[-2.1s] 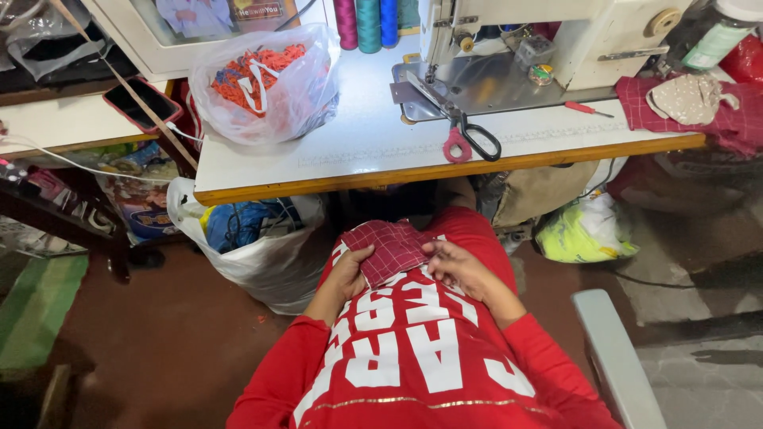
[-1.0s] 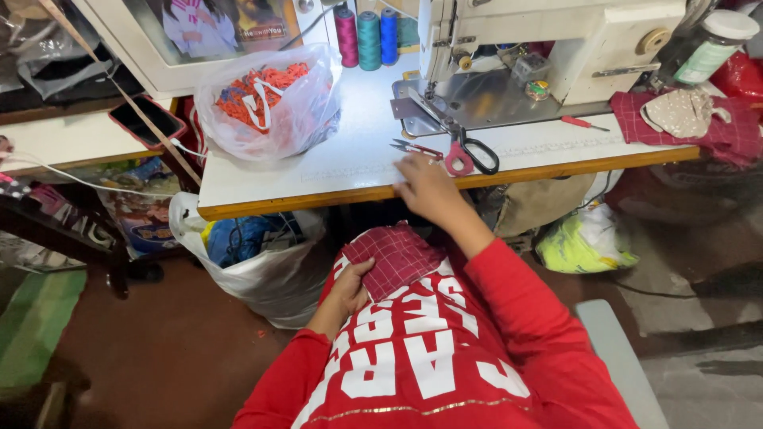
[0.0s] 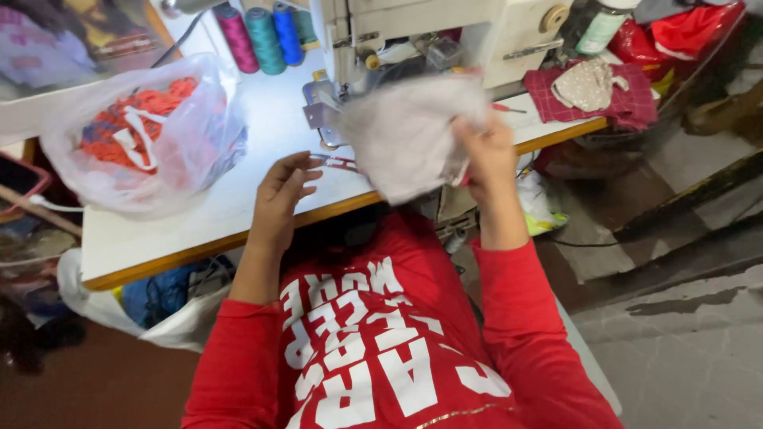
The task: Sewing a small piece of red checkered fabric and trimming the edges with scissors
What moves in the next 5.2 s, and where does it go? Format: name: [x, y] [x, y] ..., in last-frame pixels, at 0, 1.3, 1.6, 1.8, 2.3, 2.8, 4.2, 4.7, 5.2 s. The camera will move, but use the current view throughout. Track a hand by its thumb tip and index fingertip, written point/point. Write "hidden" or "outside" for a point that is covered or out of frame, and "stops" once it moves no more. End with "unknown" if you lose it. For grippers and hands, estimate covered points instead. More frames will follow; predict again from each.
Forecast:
red checkered fabric piece: [411, 135] outside outside outside outside hidden hidden hidden hidden
right hand: [458, 126]/[468, 108] outside outside outside outside [431, 52]/[414, 40] [369, 84]/[378, 82] [367, 79]/[367, 79] [363, 101]/[370, 104]

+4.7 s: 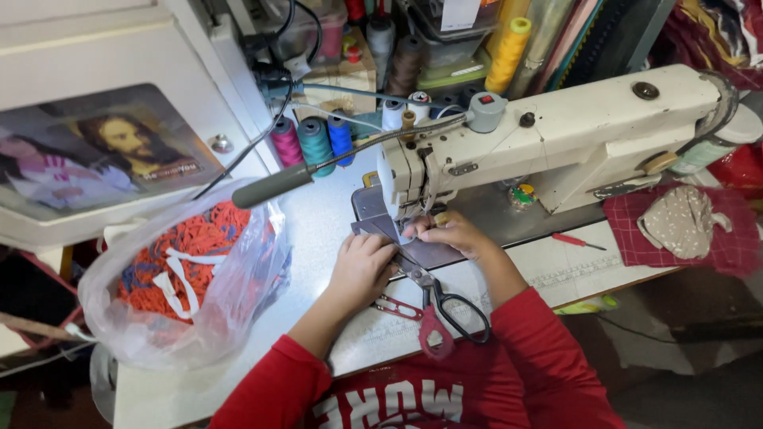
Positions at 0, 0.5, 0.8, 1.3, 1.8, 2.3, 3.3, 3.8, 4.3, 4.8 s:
scissors with pink and black handles: [428, 286] [428, 286] [428, 286] [430, 292] [456, 279] [494, 235] [491, 225] [491, 222] [495, 231] [495, 231]
plastic bag of orange cords: [185, 272] [185, 272] [185, 272] [185, 272] [185, 272] [185, 272] [185, 272] [190, 252] [171, 226] [175, 240]
left hand: [396, 270]/[396, 252] [393, 266]/[393, 246] [397, 265]/[393, 247] [394, 266]/[386, 251] [353, 240]/[345, 228] [327, 234]/[321, 226] [305, 286]/[259, 278] [189, 301]/[185, 288] [111, 236]/[102, 223] [167, 296]/[145, 257]
right hand: [418, 240]/[418, 238] [408, 232]/[415, 232] [436, 235]/[447, 233] [423, 285]/[430, 260] [452, 287]/[458, 272] [492, 238]/[502, 228] [487, 228]/[497, 210] [486, 228]/[498, 209] [329, 306]/[323, 296] [159, 302]/[177, 273]

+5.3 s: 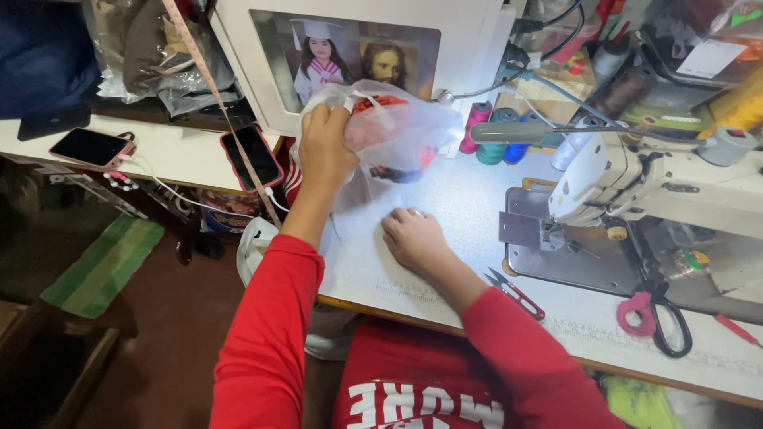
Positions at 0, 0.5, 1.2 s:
plastic bag of orange cords: [384, 133] [392, 170] [387, 181]
white fabric piece: [370, 214] [449, 256] [464, 247]
left hand: [346, 136]/[345, 125] [360, 189]/[360, 174] [427, 274]/[416, 253]
right hand: [386, 237]/[386, 227] [504, 280]/[506, 279] [444, 272]/[448, 271]

